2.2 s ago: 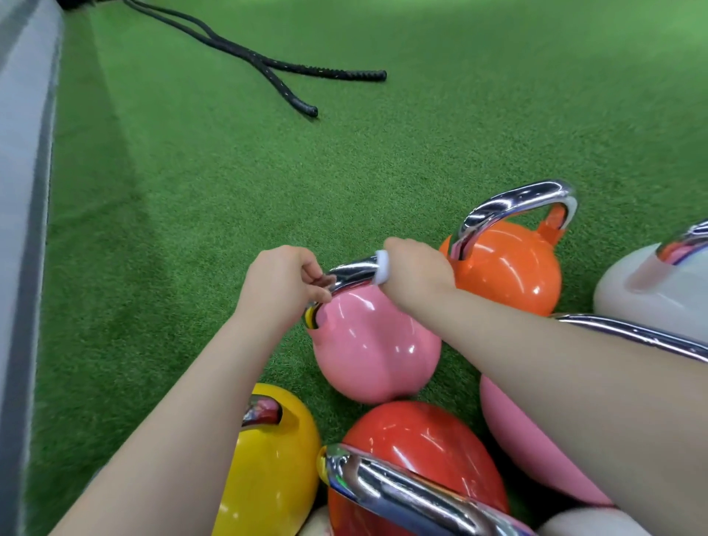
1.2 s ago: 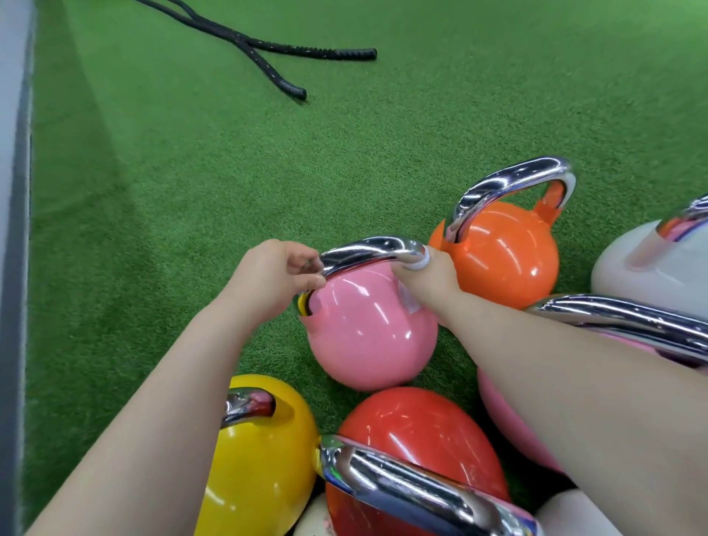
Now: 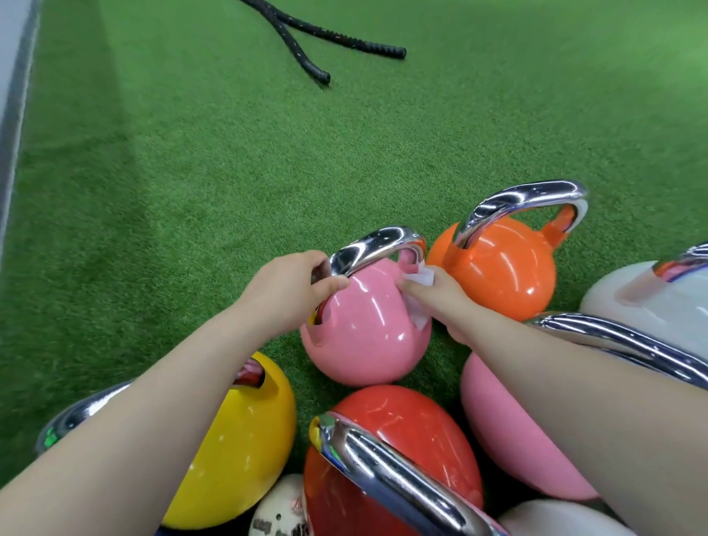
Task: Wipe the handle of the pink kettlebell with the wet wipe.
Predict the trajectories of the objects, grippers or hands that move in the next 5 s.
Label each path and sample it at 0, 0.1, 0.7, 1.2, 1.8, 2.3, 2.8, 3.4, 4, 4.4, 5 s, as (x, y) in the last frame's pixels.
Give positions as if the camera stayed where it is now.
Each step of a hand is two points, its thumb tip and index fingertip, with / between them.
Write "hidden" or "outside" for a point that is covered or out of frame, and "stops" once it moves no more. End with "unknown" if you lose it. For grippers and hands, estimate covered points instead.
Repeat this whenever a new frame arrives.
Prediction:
white wet wipe: (418, 290) (417, 287) (391, 224) (416, 273) (413, 282) (407, 262) (408, 260) (407, 259) (415, 266) (419, 263) (419, 243)
left hand: (350, 272)/(324, 284) (349, 273)/(323, 284) (349, 275)/(323, 284) (351, 276)/(324, 284) (352, 274)/(325, 282) (351, 273)/(325, 280) (351, 277)/(327, 279) (392, 295)/(403, 271) (385, 265)/(384, 265) (413, 282)/(413, 270) (422, 299)/(417, 247)
right hand: (393, 278)/(399, 275) (388, 278)/(400, 273) (378, 247)/(379, 231) (385, 243)/(393, 237) (411, 290)/(414, 263) (396, 263)/(411, 260) (394, 262)/(411, 248) (392, 266)/(406, 258) (419, 285)/(409, 274) (414, 293)/(399, 270) (406, 261)/(401, 253)

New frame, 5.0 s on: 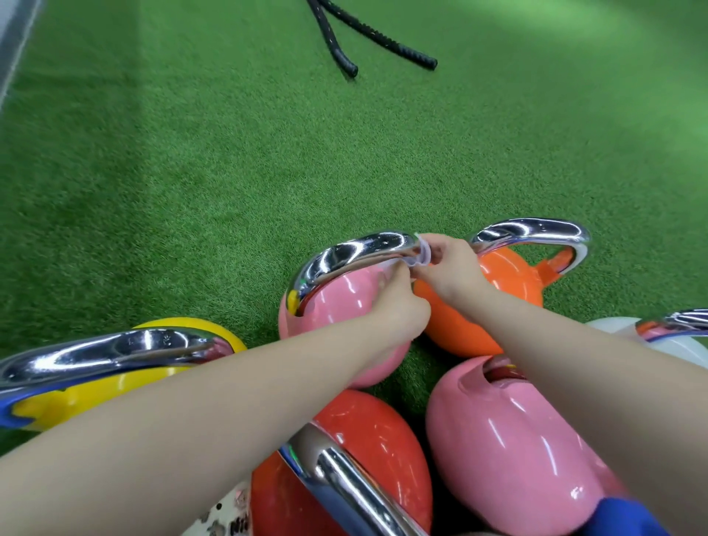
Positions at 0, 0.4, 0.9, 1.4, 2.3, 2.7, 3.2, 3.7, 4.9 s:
white wet wipe: (418, 254) (393, 245) (382, 247) (338, 259) (334, 274) (343, 264) (356, 250) (362, 257) (344, 260)
left hand: (409, 311)/(415, 258) (416, 321)/(408, 245) (336, 289)/(362, 270) (300, 263)/(301, 228) (287, 230)/(301, 188) (367, 247)/(366, 218) (369, 273)/(353, 206) (348, 260)/(361, 213) (342, 270)/(340, 238)
right hand: (401, 270)/(398, 260) (395, 261)/(373, 243) (375, 254)/(384, 253) (334, 259)/(342, 256) (332, 307)/(326, 228) (397, 268)/(371, 212) (397, 244)/(350, 216) (413, 262)/(366, 224) (408, 265)/(410, 243)

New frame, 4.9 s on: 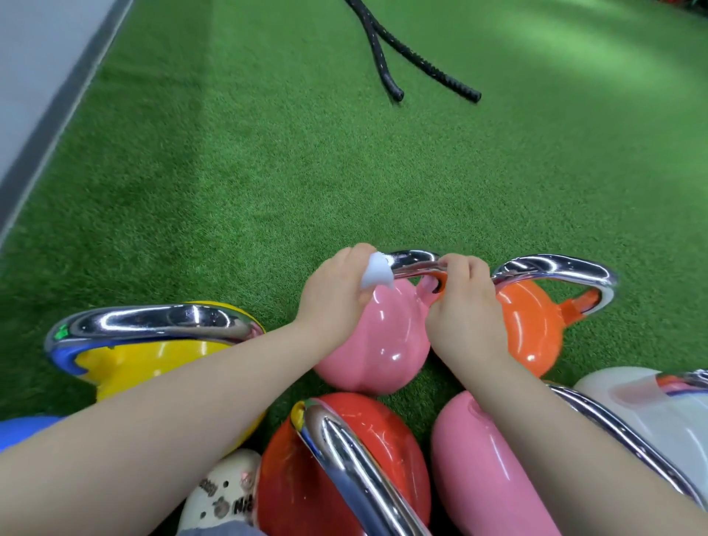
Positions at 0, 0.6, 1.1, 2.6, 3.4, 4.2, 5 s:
white wet wipe: (376, 271) (336, 293) (344, 299) (335, 321) hidden (337, 312) (351, 282)
left hand: (373, 279)/(375, 250) (357, 298)/(344, 291) (355, 326)/(329, 274) (318, 332)/(332, 319) (345, 349)/(361, 306) (346, 320)/(344, 306) (366, 290)/(364, 262)
right hand: (436, 284)/(441, 263) (366, 340)/(349, 324) (360, 355)/(336, 326) (375, 367)/(345, 320) (355, 334)/(338, 308) (375, 338)/(342, 299) (374, 337)/(341, 292)

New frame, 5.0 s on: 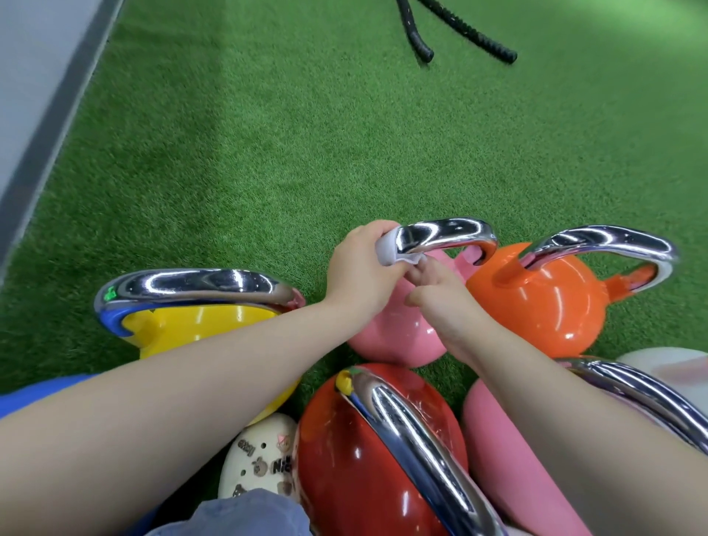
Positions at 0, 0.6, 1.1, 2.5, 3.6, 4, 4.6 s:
white wet wipe: (394, 250) (377, 274) (379, 286) (378, 284) (412, 250) (412, 274) (407, 239)
pink kettlebell with chrome handle: (405, 301) (405, 301) (405, 301) (405, 301) (398, 304) (363, 282) (380, 279)
left hand: (409, 258)/(409, 229) (382, 279)/(385, 260) (385, 281)/(380, 275) (397, 274)/(381, 267) (422, 251)/(403, 262) (430, 259)/(423, 258) (408, 207)/(405, 205)
right hand: (415, 307)/(381, 260) (420, 307)/(418, 259) (443, 318)/(428, 263) (444, 323)/(429, 261) (423, 221)/(422, 235) (390, 218)/(395, 230) (466, 261)/(456, 274)

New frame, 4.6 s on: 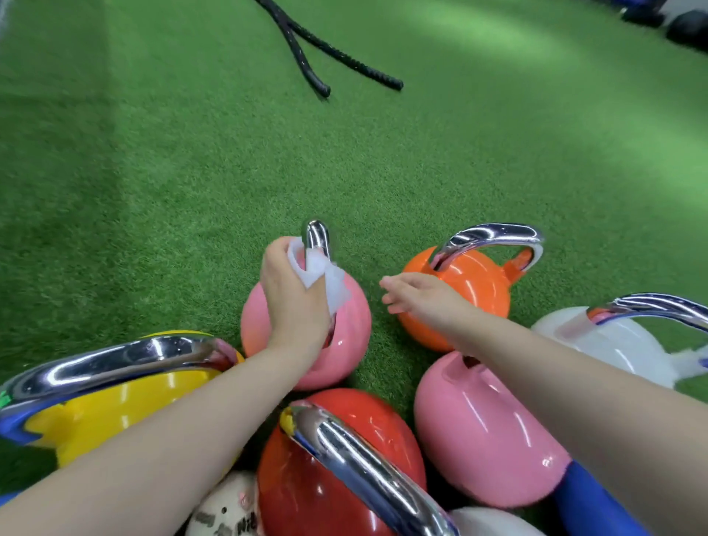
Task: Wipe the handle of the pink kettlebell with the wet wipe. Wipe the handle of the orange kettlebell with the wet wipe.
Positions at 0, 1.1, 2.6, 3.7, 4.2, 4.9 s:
white wet wipe: (319, 272) (475, 245) (465, 266) (460, 269) (439, 311) (458, 275)
orange kettlebell with chrome handle: (459, 290) (475, 290) (439, 299) stops
left hand: (313, 243)/(310, 242) (494, 234)/(469, 255) (492, 242)/(468, 258) (457, 274)/(453, 252) (443, 309)/(444, 305) (466, 256)/(463, 265)
right hand: (379, 278)/(374, 292) (508, 321)/(525, 348) (497, 279)/(504, 301) (479, 263)/(479, 260) (440, 307)/(431, 293) (480, 309)/(466, 277)

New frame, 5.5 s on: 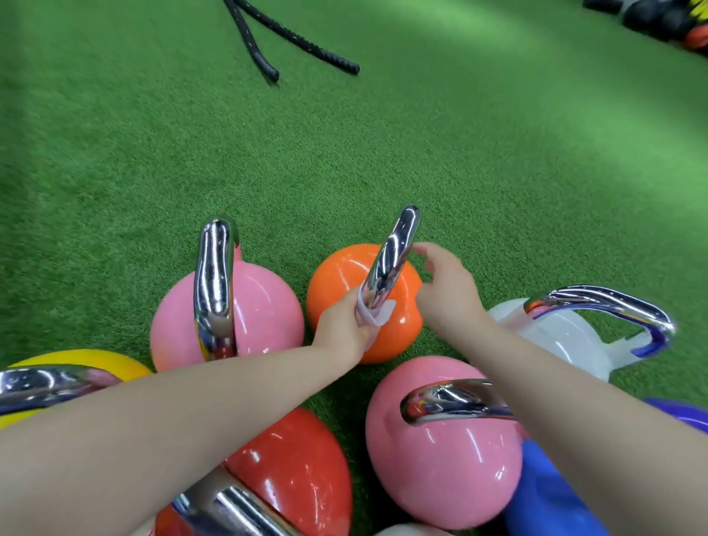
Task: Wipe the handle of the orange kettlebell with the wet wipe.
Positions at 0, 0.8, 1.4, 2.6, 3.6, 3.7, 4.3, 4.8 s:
white wet wipe: (373, 309) (368, 329) (342, 316) (356, 271) (379, 301) (380, 317) (375, 304) (376, 297)
left hand: (389, 311)/(381, 289) (389, 334)/(368, 310) (368, 337)/(328, 266) (353, 299)/(374, 290) (346, 303)/(359, 281) (343, 306)/(356, 278) (350, 299)/(355, 304) (349, 276)/(350, 272)
right hand: (430, 285)/(415, 240) (427, 271)/(395, 212) (424, 275)/(396, 215) (421, 285)/(416, 257) (377, 324)/(369, 324) (373, 318)/(372, 319) (377, 313)/(386, 306) (381, 308)/(384, 299)

